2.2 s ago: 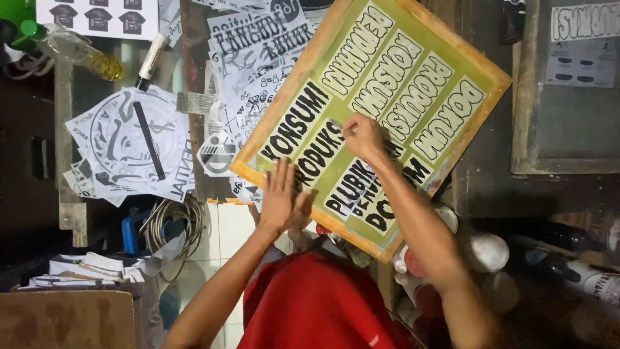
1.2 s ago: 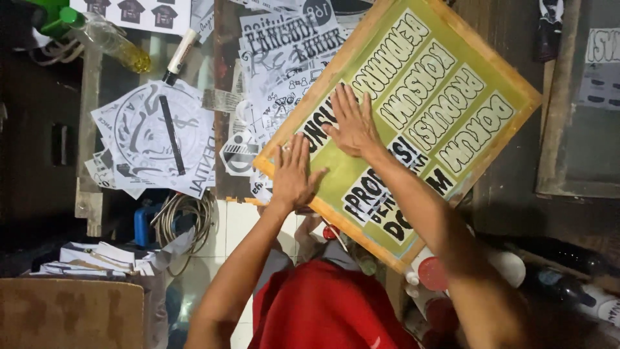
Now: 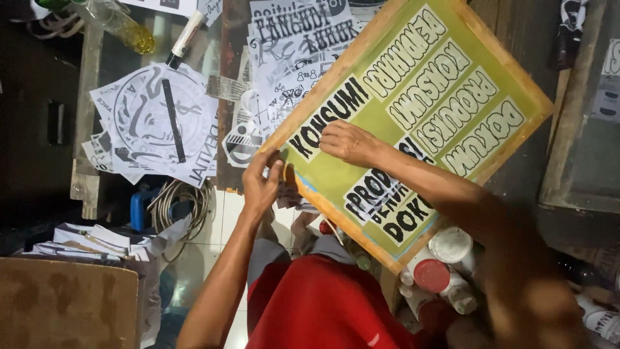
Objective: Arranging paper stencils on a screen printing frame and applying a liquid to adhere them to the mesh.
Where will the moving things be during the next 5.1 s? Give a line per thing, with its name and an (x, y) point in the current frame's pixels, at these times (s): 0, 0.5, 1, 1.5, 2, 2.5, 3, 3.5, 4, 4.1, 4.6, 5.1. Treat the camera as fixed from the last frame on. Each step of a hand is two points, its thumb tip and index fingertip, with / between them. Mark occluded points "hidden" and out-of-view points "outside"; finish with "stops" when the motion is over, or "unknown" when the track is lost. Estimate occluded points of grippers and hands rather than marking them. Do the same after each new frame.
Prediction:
wooden screen printing frame with green mesh: (407, 131) (407, 131) (407, 131) (407, 131) (404, 129) (403, 145) (419, 138) (400, 137) (412, 131) stops
KONSUMI paper stencil with solid black letters: (328, 118) (333, 111) (273, 45) (277, 104) (286, 116) (295, 113) (345, 57) (335, 94) (383, 92) (381, 86) (377, 79) (377, 77)
left hand: (279, 161)/(276, 146) (302, 158)/(305, 125) (223, 92)/(186, 52) (277, 124)/(250, 89) (259, 128)/(251, 106) (258, 111)/(263, 83) (317, 42)/(322, 15) (338, 90)/(346, 57) (345, 93)/(337, 66) (339, 88)/(331, 63) (339, 81)/(329, 61) (337, 79)/(329, 62)
right hand: (324, 146)/(322, 148) (323, 142)/(320, 139) (329, 125)/(343, 98) (290, 130)/(299, 96) (459, 201)/(450, 199) (442, 243)/(423, 232) (442, 235)/(424, 226) (399, 218)/(410, 221) (413, 98)/(442, 80) (413, 90)/(440, 73) (419, 84)/(430, 73) (424, 82)/(435, 71)

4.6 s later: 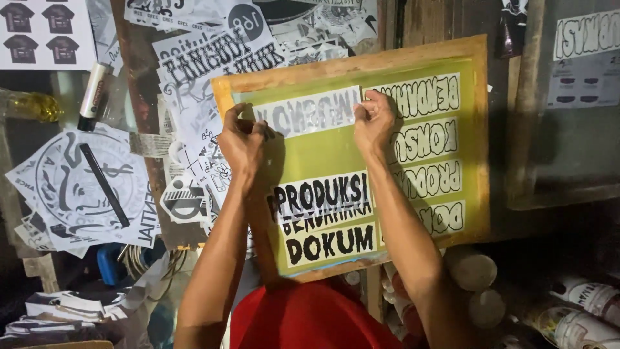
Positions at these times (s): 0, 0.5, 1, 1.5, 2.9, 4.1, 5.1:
left hand: (265, 125)/(249, 106) (263, 122)/(249, 106) (262, 122)/(246, 109) (281, 128)/(273, 107) (306, 139)/(284, 108) (305, 132)/(278, 103) (302, 127)/(278, 97)
right hand: (358, 106)/(367, 93) (361, 103)/(370, 91) (359, 102)/(370, 91) (322, 130)/(340, 101) (317, 127)/(339, 98) (320, 117)/(343, 89) (322, 123)/(342, 94)

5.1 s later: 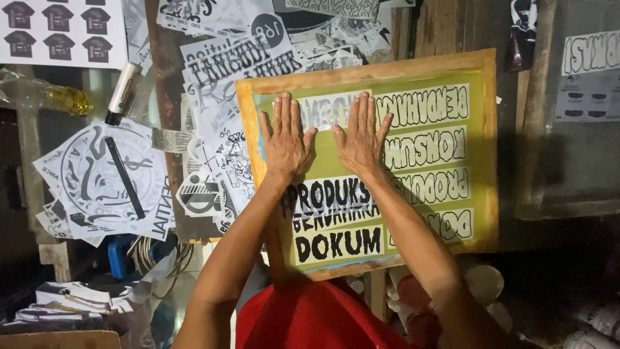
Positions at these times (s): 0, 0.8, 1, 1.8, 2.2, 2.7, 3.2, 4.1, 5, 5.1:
PRODUKSI paper stencil with solid black letters: (331, 195) (331, 195) (331, 195) (331, 195) (330, 195) (331, 192) (332, 192) (329, 151) (327, 145) (327, 144)
left hand: (316, 128)/(294, 100) (300, 137)/(289, 110) (295, 139)/(285, 114) (252, 207)/(249, 191) (271, 201)/(269, 184) (270, 201)/(272, 183) (267, 200)/(273, 185) (290, 159)/(278, 144) (288, 153)/(274, 140) (287, 153)/(273, 141)
right hand: (334, 125)/(355, 99) (339, 118)/(350, 89) (351, 155)/(356, 139) (320, 207)/(319, 209) (321, 207)/(318, 210) (321, 208)/(320, 210) (318, 209)/(317, 209) (371, 144)/(382, 128) (374, 133)/(388, 123) (373, 133)/(388, 123)

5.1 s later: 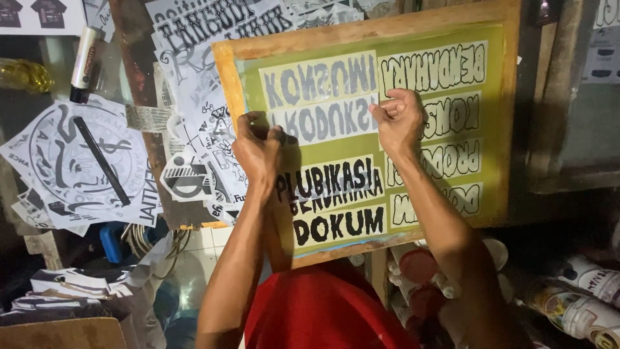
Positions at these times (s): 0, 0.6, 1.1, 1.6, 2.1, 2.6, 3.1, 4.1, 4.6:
left hand: (279, 131)/(262, 119) (277, 131)/(258, 119) (278, 130)/(257, 119) (272, 130)/(259, 121) (313, 139)/(300, 110) (316, 143)/(295, 111) (312, 134)/(293, 103) (311, 141)/(283, 110) (313, 145)/(284, 112)
right hand: (375, 106)/(392, 93) (375, 106)/(392, 94) (375, 106)/(393, 93) (374, 105)/(392, 94) (343, 133)/(359, 103) (345, 131)/(365, 99) (327, 135)/(337, 103) (345, 130)/(358, 96) (345, 132)/(359, 96)

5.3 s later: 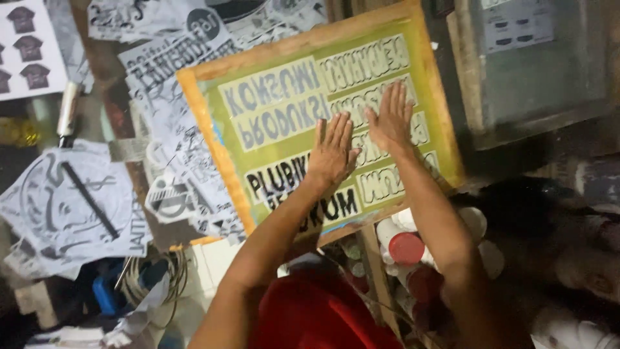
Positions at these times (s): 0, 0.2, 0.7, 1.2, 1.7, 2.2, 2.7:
left hand: (359, 153)/(348, 123) (376, 149)/(363, 117) (366, 94)/(348, 69) (389, 158)/(382, 132) (404, 190)/(401, 162) (330, 201)/(316, 166) (273, 205)/(252, 182)
right hand: (365, 110)/(388, 87) (375, 106)/(397, 85) (366, 83)/(385, 60) (393, 128)/(414, 111) (403, 152)/(427, 133) (335, 184)/(331, 175) (295, 187)/(291, 192)

